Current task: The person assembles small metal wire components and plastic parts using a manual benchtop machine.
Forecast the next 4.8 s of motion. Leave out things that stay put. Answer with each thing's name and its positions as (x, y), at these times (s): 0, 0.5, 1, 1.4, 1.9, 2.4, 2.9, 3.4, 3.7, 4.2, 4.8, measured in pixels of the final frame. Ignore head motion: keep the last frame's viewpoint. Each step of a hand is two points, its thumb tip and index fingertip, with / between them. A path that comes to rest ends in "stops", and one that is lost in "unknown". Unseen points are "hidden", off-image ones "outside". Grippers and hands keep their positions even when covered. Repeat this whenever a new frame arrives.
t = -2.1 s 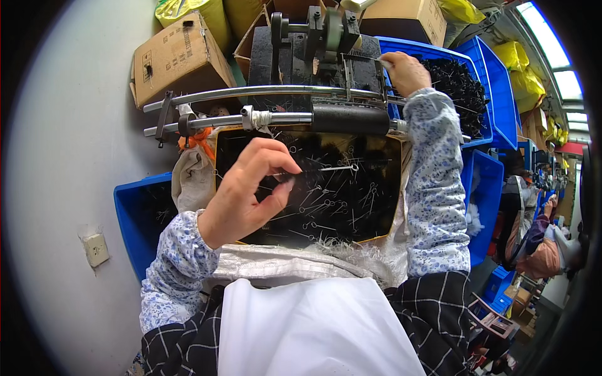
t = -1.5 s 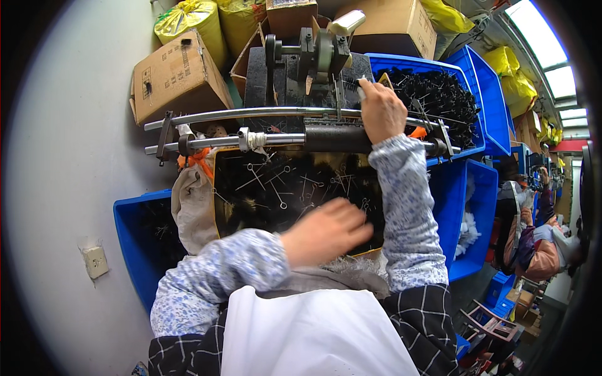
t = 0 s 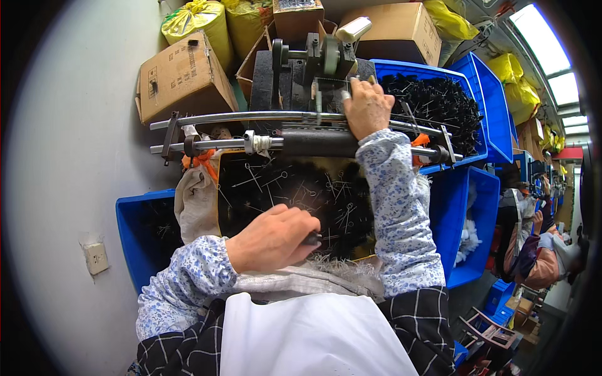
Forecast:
sliding carriage with black sleeve: (321, 142) (347, 139) (347, 139) (343, 138) (344, 139) (308, 139) (342, 138) (342, 138) (342, 138) (345, 139) (306, 139)
black wire-handled brush: (339, 86) (403, 80) hidden hidden hidden hidden hidden hidden hidden hidden hidden
black wire-handled brush: (313, 238) (327, 196) (364, 87) (352, 81) (359, 80) (328, 83) (364, 80) hidden hidden hidden hidden
black wire-handled brush: hidden hidden hidden hidden (305, 227) (299, 215) (317, 184) (329, 115) (351, 80) (351, 79) (326, 83)
black wire-handled brush: hidden hidden hidden hidden hidden hidden hidden hidden hidden (278, 202) (292, 214)
left hand: (308, 248)/(317, 230) (315, 205)/(322, 187) (325, 204)/(335, 178) (315, 216)/(324, 209) (305, 234)/(315, 221) (295, 224)/(301, 210) (295, 194)/(303, 177) (276, 180)/(276, 154) (261, 199)/(270, 191) (277, 213)/(282, 208) (291, 222)/(293, 215)
right hand: (345, 95)/(353, 81) (415, 81)/(414, 75) (369, 94)/(369, 85) (357, 85)/(353, 76) (366, 94)/(374, 79) (335, 91)/(343, 78) (384, 80)/(381, 77) (344, 122)/(338, 111) (361, 86)/(357, 79) (364, 88)/(357, 76) (335, 91)/(342, 78)

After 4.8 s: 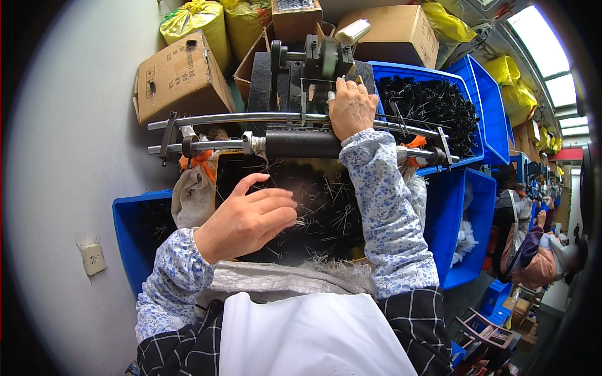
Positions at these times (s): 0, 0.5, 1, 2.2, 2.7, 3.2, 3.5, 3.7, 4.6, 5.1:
sliding carriage with black sleeve: (304, 144) (343, 144) (343, 144) (343, 143) (317, 143) (337, 144) (331, 145) (331, 145) (339, 143) (325, 143)
black wire-handled brush: (325, 88) (365, 84) hidden hidden hidden hidden hidden hidden hidden hidden
black wire-handled brush: (290, 219) (283, 185) (298, 169) (347, 84) (335, 87) (356, 86) hidden hidden hidden hidden
black wire-handled brush: hidden hidden hidden (274, 190) (269, 186) (270, 169) (284, 165) (299, 161) (341, 82) (341, 88)
left hand: (288, 227)/(290, 220) (270, 198)/(279, 181) (299, 185)/(300, 151) (266, 202)/(276, 185) (263, 197)/(272, 181) (254, 184)/(262, 167) (263, 178)/(267, 162) (284, 176)/(287, 157) (248, 218)/(264, 205) (247, 184)/(248, 162)
right hand: (333, 96)/(340, 83) (381, 84)/(380, 80) (299, 181)/(303, 158) (357, 91)/(352, 82) (344, 97)/(351, 84) (362, 97)/(368, 88) (408, 84)/(409, 81) (358, 117)/(357, 101) (353, 87)/(343, 80) (351, 99)/(356, 85)

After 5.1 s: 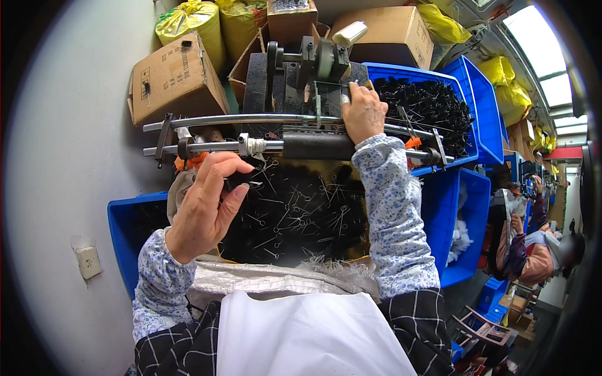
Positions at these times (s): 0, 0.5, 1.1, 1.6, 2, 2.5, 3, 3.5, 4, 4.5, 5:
sliding carriage with black sleeve: (321, 145) (339, 145) (335, 141) (335, 141) (338, 146) (322, 145) (338, 145) (343, 146) (343, 146) (341, 146) (335, 145)
black wire-handled brush: (337, 89) (352, 89) hidden hidden hidden hidden hidden hidden hidden hidden hidden
black wire-handled brush: (239, 180) (244, 167) (294, 162) (341, 87) (339, 85) (338, 89) (351, 88) hidden hidden hidden hidden
black wire-handled brush: hidden hidden hidden hidden (252, 204) (246, 179) (259, 184) (282, 173) (351, 91) (343, 87) (348, 87)
left hand: (245, 187)/(246, 165) (226, 172)/(234, 152) (281, 180)/(280, 165) (234, 217)/(249, 205) (254, 211)/(262, 193) (238, 196)/(246, 171) (231, 197)/(236, 176) (266, 189)/(267, 172) (243, 192)/(243, 174) (245, 197)/(249, 177) (233, 188)/(223, 166)
right hand: (346, 100)/(351, 86) (358, 100)/(366, 87) (311, 171)/(306, 150) (353, 95)/(350, 86) (351, 90)/(343, 82) (345, 100)/(352, 86) (358, 100)/(365, 88) (413, 88)/(417, 76) (362, 97)/(358, 89) (357, 92)/(350, 81) (358, 100)/(365, 86)

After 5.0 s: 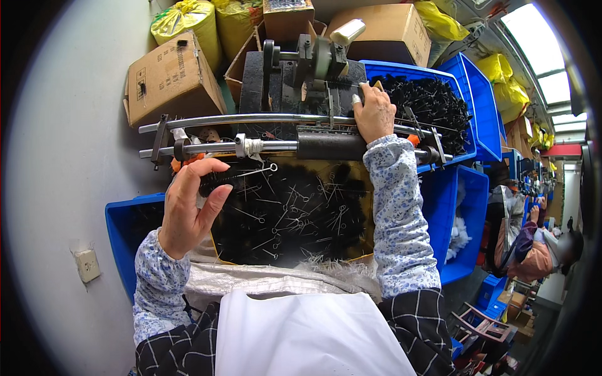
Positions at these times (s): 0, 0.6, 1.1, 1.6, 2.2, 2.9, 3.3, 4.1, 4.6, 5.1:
sliding carriage with black sleeve: (334, 145) (335, 144) (342, 145) (342, 145) (339, 145) (298, 144) (339, 143) stops
black wire-handled brush: (231, 176) (245, 166) (286, 161) (350, 89) (340, 84) (318, 87) (351, 86) hidden hidden hidden
black wire-handled brush: hidden hidden hidden hidden (262, 203) (262, 203) (254, 184) (348, 98) (343, 85) (349, 84)
black wire-handled brush: hidden hidden hidden hidden hidden hidden hidden hidden (240, 217) (223, 191)
left hand: (231, 190)/(220, 167) (226, 182)/(222, 163) (266, 175)/(265, 160) (232, 212)/(238, 198) (261, 215)/(267, 198) (260, 218)/(257, 194) (240, 197)/(234, 177) (259, 217)/(257, 195) (236, 224)/(242, 209) (223, 201)/(225, 185)
right hand: (356, 98)/(363, 85) (355, 98)/(362, 85) (420, 93)/(419, 82) (361, 97)/(357, 89) (352, 91)/(344, 80) (327, 93)/(332, 88) (359, 97)/(365, 85) (355, 108)/(356, 97) (351, 89)/(347, 80) (357, 99)/(364, 84)

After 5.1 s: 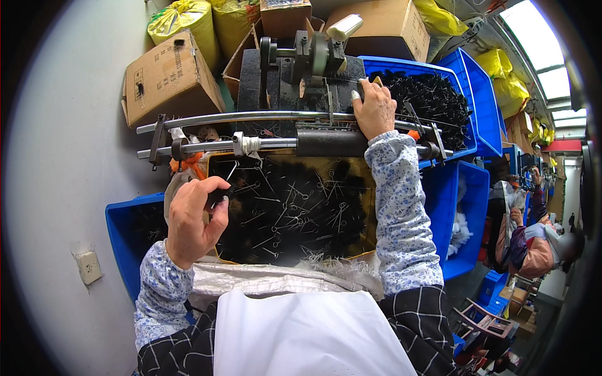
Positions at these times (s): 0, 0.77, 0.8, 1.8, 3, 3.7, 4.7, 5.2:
sliding carriage with black sleeve: (333, 142) (332, 145) (332, 145) (332, 145) (303, 143) (335, 143) stops
black wire-handled brush: (221, 191) (244, 182) (251, 176) (338, 82) (321, 85) hidden hidden hidden
black wire-handled brush: hidden hidden hidden hidden (225, 196) (286, 173) (342, 84) (340, 80)
left hand: (222, 201)/(223, 185) (222, 186)/(223, 174) (228, 183)/(228, 172) (224, 230)/(236, 215) (225, 198)/(227, 186) (269, 180)/(268, 167) (247, 219)/(248, 194) (249, 211)/(248, 193)
right hand: (355, 96)/(362, 81) (367, 86)/(365, 79) (372, 82)/(369, 76) (349, 87)/(345, 78) (330, 95)/(336, 85) (400, 91)/(397, 81) (351, 91)/(349, 79) (351, 91)/(345, 76)

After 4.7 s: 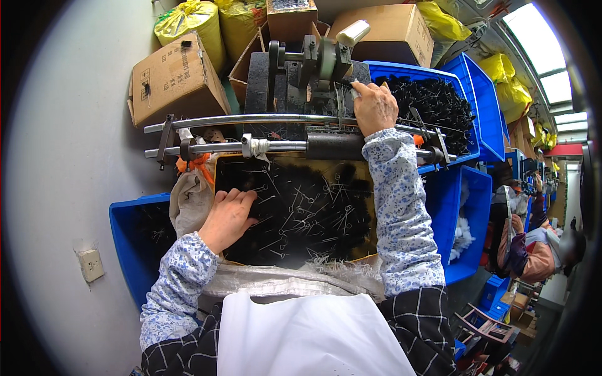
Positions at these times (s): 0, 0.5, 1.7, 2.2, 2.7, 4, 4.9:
black wire-handled brush: hidden (256, 200) (258, 186) (319, 119) (346, 87) (354, 85) hidden
black wire-handled brush: hidden hidden hidden hidden hidden (263, 184) (351, 89)
left hand: (253, 219)/(254, 195) (256, 212)/(255, 194) (258, 194)/(259, 177) (279, 190)/(277, 165) (279, 224)/(288, 210) (242, 191)/(244, 177) (268, 226)/(280, 209)
right hand: (357, 94)/(356, 83) (357, 94)/(352, 80) (379, 86)/(376, 83) (334, 130)/(331, 115) (357, 92)/(353, 82) (367, 88)/(370, 86) (360, 97)/(359, 87)

